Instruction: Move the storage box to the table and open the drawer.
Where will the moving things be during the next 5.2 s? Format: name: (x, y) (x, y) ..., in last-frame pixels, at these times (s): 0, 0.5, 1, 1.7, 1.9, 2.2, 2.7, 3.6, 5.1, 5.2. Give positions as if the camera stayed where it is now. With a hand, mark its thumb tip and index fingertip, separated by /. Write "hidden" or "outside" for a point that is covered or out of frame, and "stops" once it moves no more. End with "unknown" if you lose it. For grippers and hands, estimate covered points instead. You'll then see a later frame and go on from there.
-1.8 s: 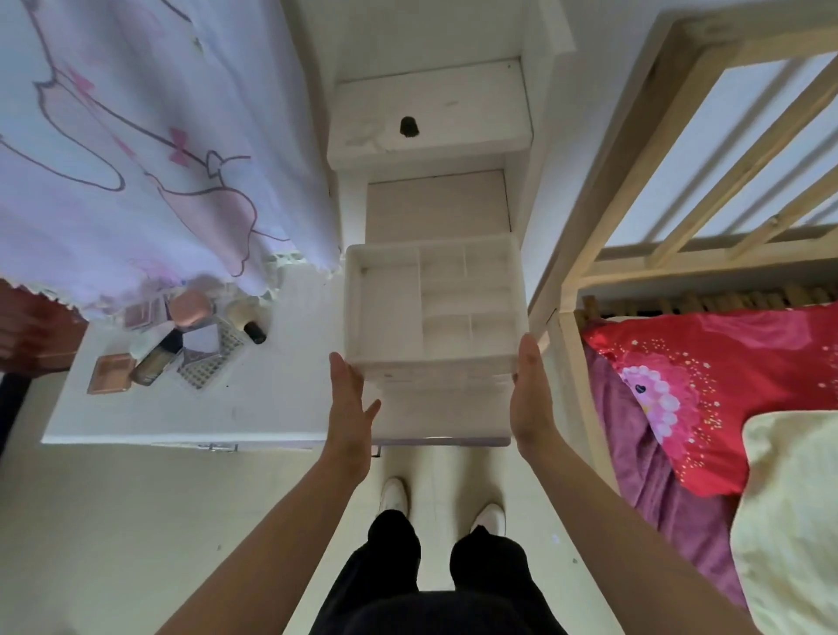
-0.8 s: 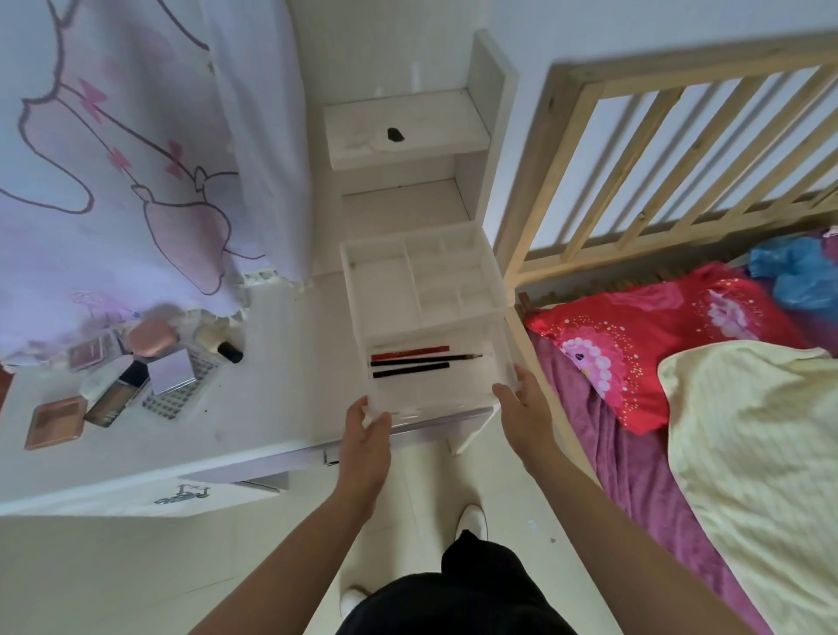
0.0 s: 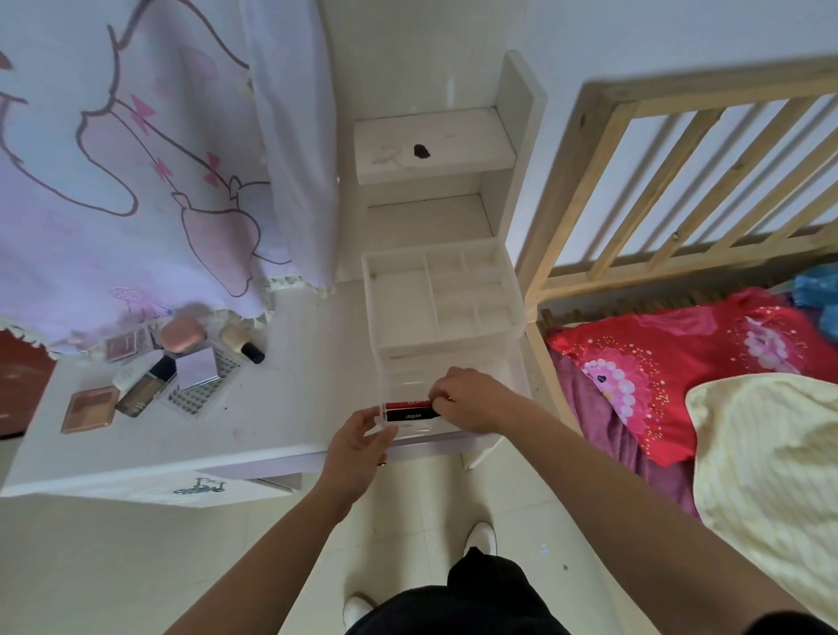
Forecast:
bunch of red and black makeup pencils: (416, 410) (421, 408) (432, 406) (423, 402) (422, 403) (430, 402) (432, 378) (303, 357) (317, 378) (323, 370)
left hand: (393, 423)/(390, 409) (393, 418)/(388, 406) (388, 415)/(385, 404) (388, 417)/(383, 405) (389, 419)/(384, 406) (389, 419)/(384, 406) (389, 418)/(382, 405) (248, 425)/(244, 398) (316, 383)/(296, 386) (322, 369)/(306, 369)
right hand: (437, 398)/(435, 405) (422, 397)/(450, 405) (425, 389)/(464, 406) (418, 404)/(452, 408) (421, 403)/(460, 406) (434, 406)/(457, 407) (441, 381)/(447, 394) (299, 359)/(311, 363) (489, 380)/(554, 378) (498, 392)/(539, 417)

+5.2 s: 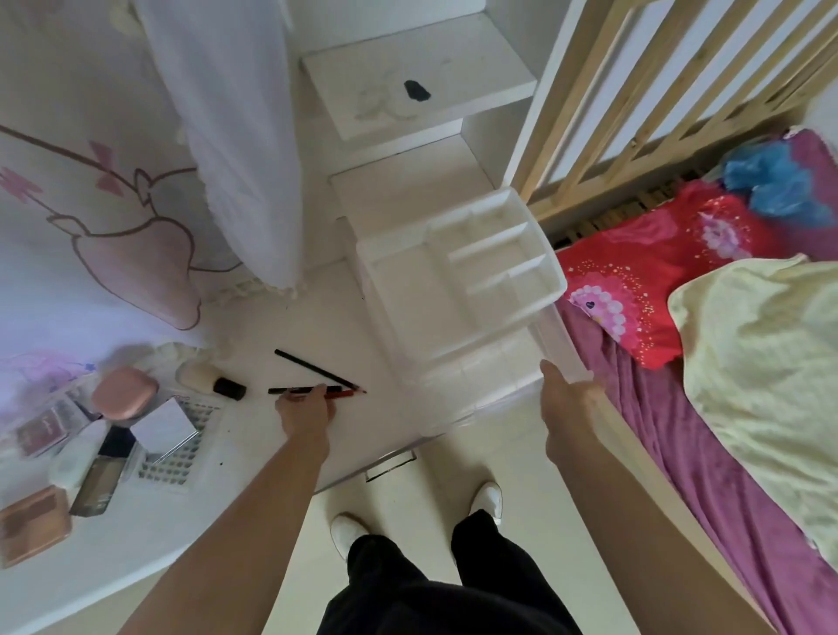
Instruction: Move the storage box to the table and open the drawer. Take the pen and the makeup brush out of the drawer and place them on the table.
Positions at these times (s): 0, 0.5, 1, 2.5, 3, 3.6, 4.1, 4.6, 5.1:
clear top drawer: (492, 369) (466, 342) (477, 337) stops
clear middle drawer: hidden (464, 359) (475, 355) (493, 382) stops
bunch of red and black makeup pencils: (319, 382) (338, 328) stops
bunch of yellow makeup brushes: hidden hidden hidden (454, 382) (455, 381) (475, 371) (321, 393) (281, 368) (284, 388)
left hand: (326, 386)/(302, 390) (378, 311)/(392, 322) (420, 332)/(397, 338) (439, 416)/(424, 414) (440, 418)/(426, 417) (423, 404)/(426, 411) (287, 430)/(296, 439) (232, 466)/(249, 430) (234, 461)/(251, 430)
right hand: (543, 364)/(584, 376) (551, 279)/(513, 308) (565, 292)/(546, 298) (492, 383)/(466, 342) (502, 381)/(470, 344) (504, 374)/(500, 364) (340, 408)/(347, 401) (288, 376)/(298, 358) (319, 380)/(319, 360)

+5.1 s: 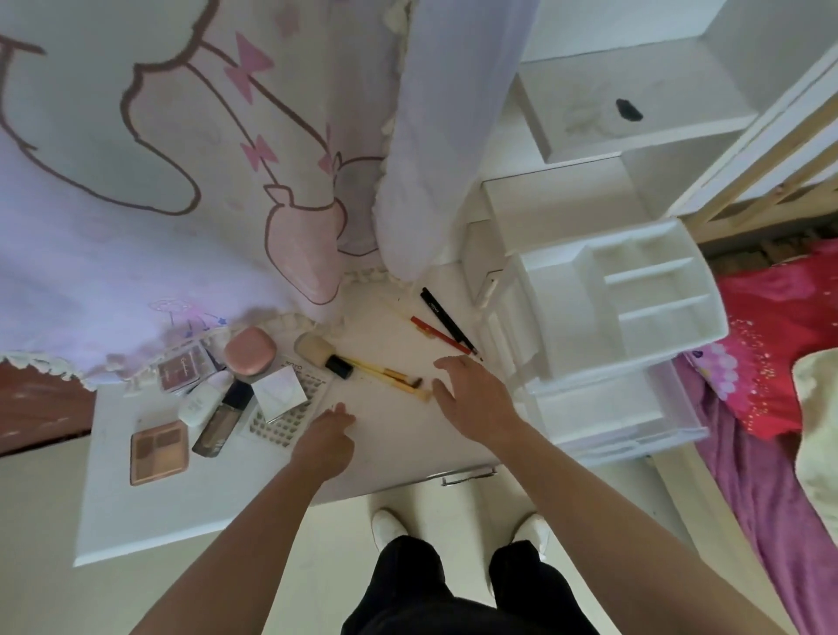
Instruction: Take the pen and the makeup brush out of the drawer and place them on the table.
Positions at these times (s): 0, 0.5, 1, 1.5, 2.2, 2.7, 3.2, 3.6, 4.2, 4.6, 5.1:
clear middle drawer: (615, 416) (615, 416) (605, 419) (591, 377) stops
clear bottom drawer: hidden hidden hidden (587, 390) (585, 397) (591, 411) stops
pink lip glaze tube: hidden hidden hidden hidden hidden (605, 433) (605, 433) (605, 433) (597, 433) (593, 434) (454, 414)
white lipstick with black ends: hidden hidden hidden hidden hidden hidden (598, 423) (598, 423) (582, 429) (584, 421) (433, 409)
beige tube with black cap: hidden hidden hidden hidden hidden hidden outside outside (720, 422) (743, 410) (582, 447)
left hand: (335, 436)/(350, 410) (488, 407)/(478, 407) (514, 404)/(510, 425) (505, 361)/(505, 380) (505, 372)/(509, 384) (528, 406)/(519, 424) (524, 433)/(526, 457) (529, 445)/(530, 463) (531, 436)/(553, 409) (544, 442)/(555, 414) (442, 426)/(433, 417)
right hand: (436, 377)/(435, 357) (661, 368)/(668, 346) (656, 406)/(647, 413) (628, 373)/(620, 373) (638, 391)/(632, 352) (646, 410)/(648, 394) (663, 443)/(666, 421) (631, 435)/(625, 401) (629, 426)/(614, 419) (627, 411)/(620, 401) (524, 443)/(519, 429)

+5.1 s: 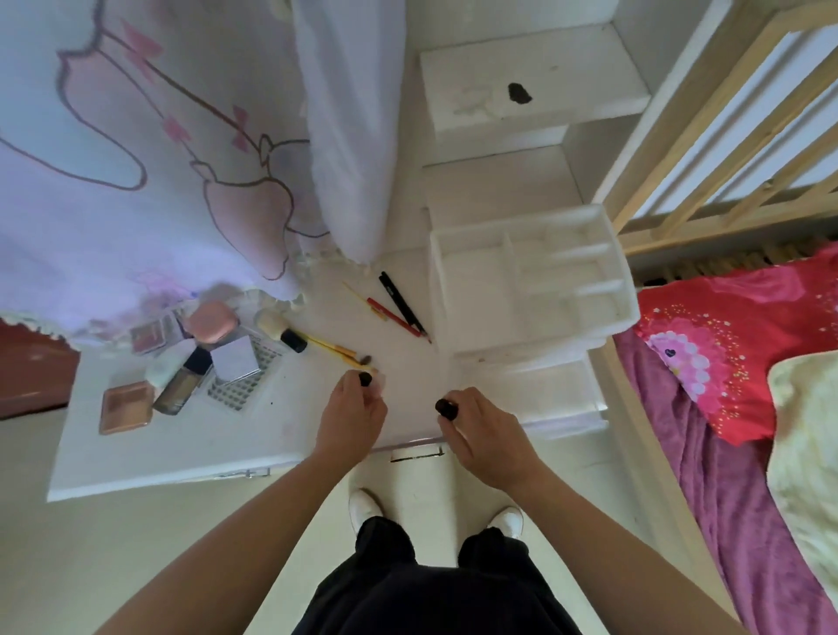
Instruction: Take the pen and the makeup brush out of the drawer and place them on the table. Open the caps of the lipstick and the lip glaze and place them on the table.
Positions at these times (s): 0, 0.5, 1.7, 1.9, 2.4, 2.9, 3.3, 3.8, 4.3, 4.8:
clear bottom drawer: (526, 399) (526, 399) (530, 405) (529, 402) (516, 376) (525, 373) (525, 373) hidden hidden hidden
bunch of yellow makeup brushes: (335, 351) (335, 351) (335, 351) (335, 351) (335, 351) (335, 351) (335, 351) (335, 351) (311, 334) (280, 313)
pink lip glaze tube: (376, 384) (280, 364) (316, 369) (316, 369) (316, 369) (316, 369) (316, 369) (296, 351) (277, 333) (257, 315)
white lipstick with black ends: (364, 380) (268, 361) (290, 361) stops
beige tube with black cap: (448, 410) (343, 331) (331, 336) stops
left hand: (376, 397)/(369, 389) (295, 370)/(286, 374) (447, 403)/(446, 428) (462, 405)/(471, 433) (408, 356)/(439, 383) (402, 342)/(416, 362) (352, 400)/(312, 377) (303, 406)/(311, 358) (281, 394)/(302, 365) (257, 310)/(266, 313)
right hand: (444, 418)/(445, 405) (356, 344)/(362, 327) (587, 431)/(613, 425) (576, 427)/(572, 431) (551, 385)/(552, 368) (516, 398)/(511, 397) (427, 390)/(420, 394) (357, 395)/(373, 375) (326, 368)/(339, 334) (335, 337)/(357, 319)

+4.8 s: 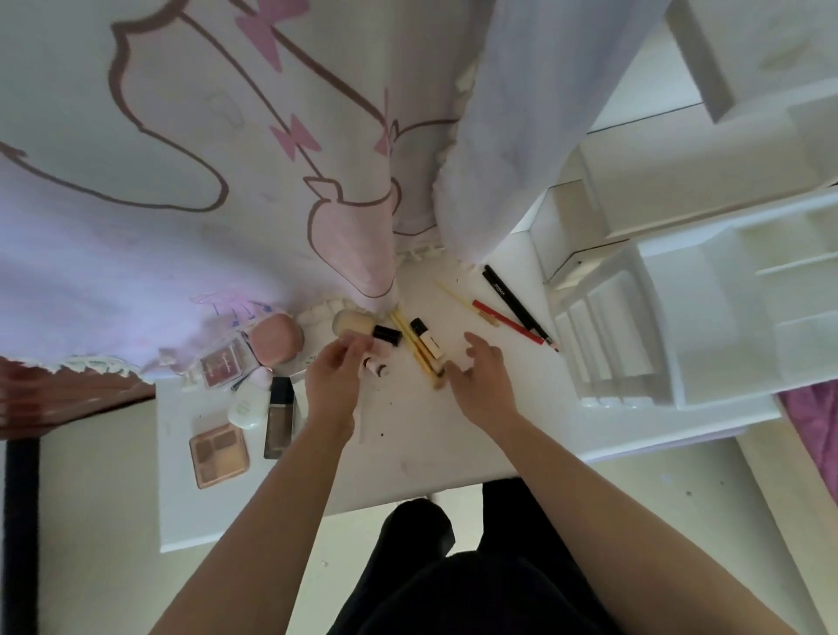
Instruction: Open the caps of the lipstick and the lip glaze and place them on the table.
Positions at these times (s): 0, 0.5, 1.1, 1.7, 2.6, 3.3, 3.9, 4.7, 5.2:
bunch of red and black makeup pencils: (515, 313) (515, 313) (515, 313) (515, 313) (515, 313) (515, 313) (495, 308) (444, 387) (444, 387)
pink lip glaze tube: (359, 344) (395, 369) (404, 385) (405, 390) (406, 401) (401, 366) (391, 355) (434, 370) (430, 380)
translucent pink lip glaze cap: (378, 351) (416, 380) (423, 402) (426, 399) (431, 420) (493, 370) (488, 374) (480, 380) (466, 389)
left hand: (359, 340)/(368, 342) (382, 360)/(390, 359) (400, 382)/(405, 372) (393, 364)/(408, 389) (393, 373)/(409, 393) (383, 359)/(401, 363) (382, 353)/(398, 353) (413, 361)/(436, 368) (415, 370)/(437, 375)
right hand: (449, 360)/(466, 332) (428, 360)/(410, 387) (440, 392)/(420, 416) (435, 370)/(426, 391) (421, 430)/(428, 396) (478, 371)/(483, 359) (474, 325)/(478, 308) (467, 395)/(469, 369) (459, 398)/(454, 379)

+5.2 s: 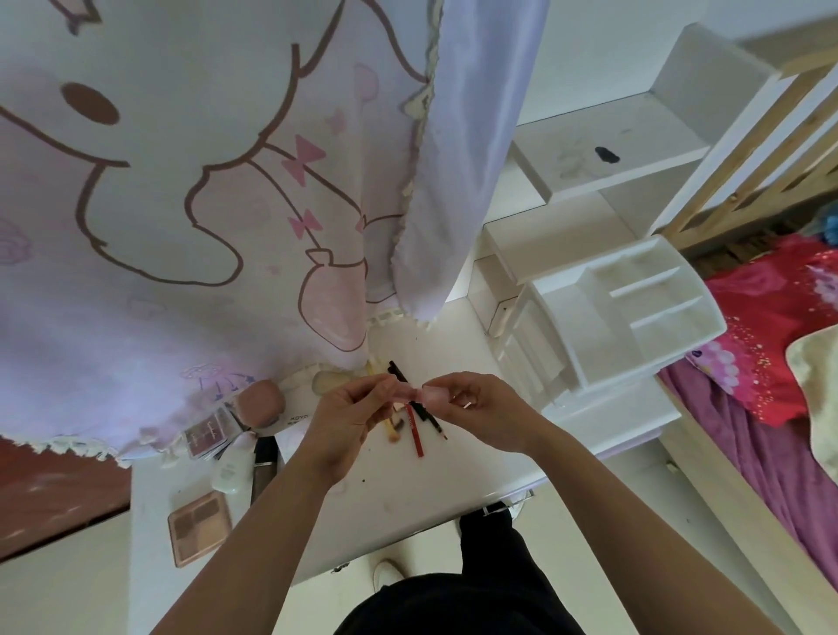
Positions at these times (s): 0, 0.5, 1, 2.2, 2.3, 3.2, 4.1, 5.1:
pink lip glaze tube: (405, 393) (396, 390) (398, 390) (402, 375) (403, 374) (400, 377) (400, 355) (401, 356)
translucent pink lip glaze cap: (433, 395) (425, 393) (427, 395) (430, 381) (433, 378) (424, 379) (434, 360) (441, 364)
left hand: (393, 382)/(409, 387) (385, 378)/(401, 383) (389, 381)/(405, 384) (391, 349)/(415, 376) (387, 343)/(424, 375) (375, 345)/(419, 379) (380, 322)/(411, 352) (383, 319)/(414, 349)
right hand: (428, 401)/(423, 391) (417, 397)/(411, 389) (416, 403)/(412, 389) (446, 364)/(440, 400) (446, 358)/(434, 393) (434, 366)/(435, 394) (427, 366)/(430, 339) (422, 373)/(424, 352)

